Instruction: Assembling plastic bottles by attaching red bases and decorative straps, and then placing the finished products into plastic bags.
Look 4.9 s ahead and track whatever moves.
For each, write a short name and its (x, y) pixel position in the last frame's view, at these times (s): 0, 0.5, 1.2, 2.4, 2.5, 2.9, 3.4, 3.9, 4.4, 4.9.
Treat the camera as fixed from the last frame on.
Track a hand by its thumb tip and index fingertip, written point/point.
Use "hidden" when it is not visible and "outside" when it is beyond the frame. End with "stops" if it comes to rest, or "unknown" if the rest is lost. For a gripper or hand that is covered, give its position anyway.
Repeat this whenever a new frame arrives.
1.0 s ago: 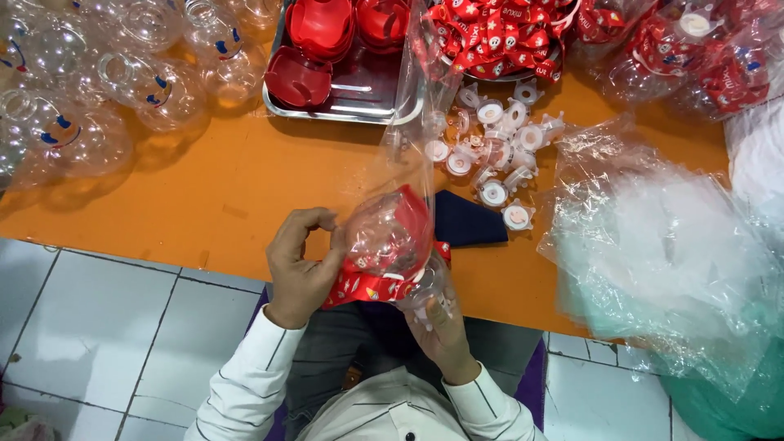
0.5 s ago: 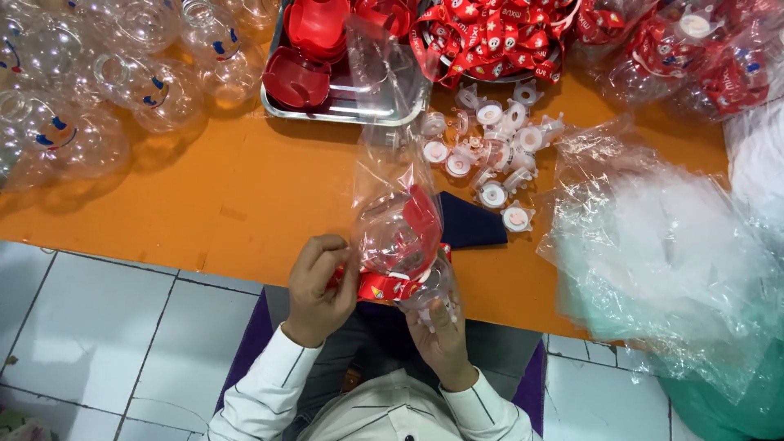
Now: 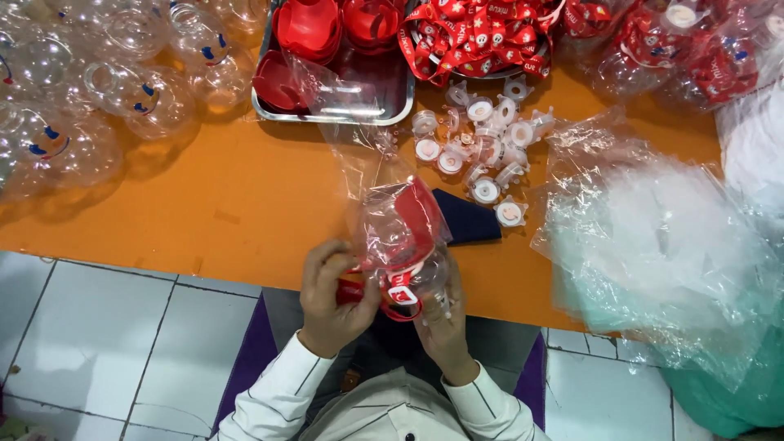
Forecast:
clear bottle with red base and strap: (408, 246) (405, 238) (398, 236) (458, 179) (468, 172) (494, 138) (508, 135) (505, 130) (452, 131) (466, 136)
clear plastic bag: (364, 165) (362, 162) (364, 149) (438, 82) (451, 74) (479, 9) outside outside (407, 20) (454, 76)
left hand: (374, 273)/(356, 260) (359, 272)/(348, 259) (397, 275)/(358, 250) (476, 212)/(483, 212) (456, 196)/(467, 187) (461, 181)/(477, 176) (448, 171)/(459, 169) (445, 182)/(458, 180) (485, 191)/(388, 31) (490, 213)/(459, 110)
right hand: (426, 294)/(438, 245) (399, 293)/(441, 245) (393, 286)/(439, 254) (451, 241)/(496, 206) (460, 235)/(509, 197) (464, 199)/(538, 170) (479, 196)/(553, 162) (478, 192)/(552, 156) (475, 204)/(476, 170) (484, 188)/(480, 175)

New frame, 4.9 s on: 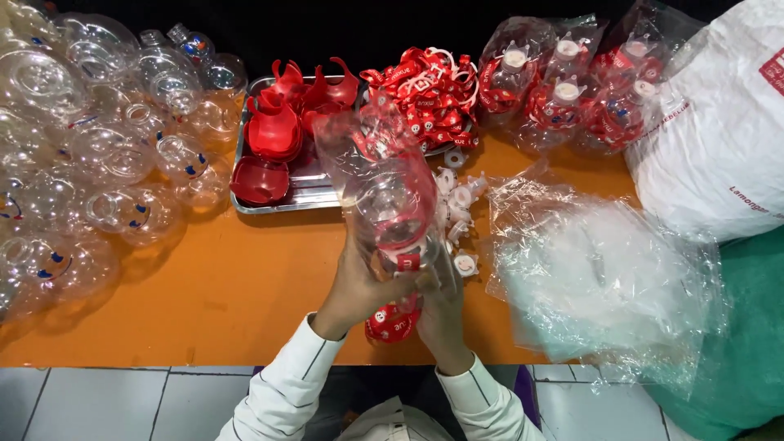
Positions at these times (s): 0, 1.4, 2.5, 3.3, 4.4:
clear bottle with red base and strap: (397, 225) (423, 215) (446, 203) (447, 204) (363, 260)
clear plastic bag: (380, 184) (424, 193) (450, 197) (449, 211) (364, 265)
left hand: (425, 282)/(389, 207) (405, 281)/(390, 266) (407, 298)/(403, 297) (417, 296)/(416, 288) (342, 287)/(331, 249)
right hand: (416, 264)/(414, 251) (442, 271)/(425, 240) (450, 272)/(426, 236) (446, 255)/(476, 221) (360, 252)/(382, 226)

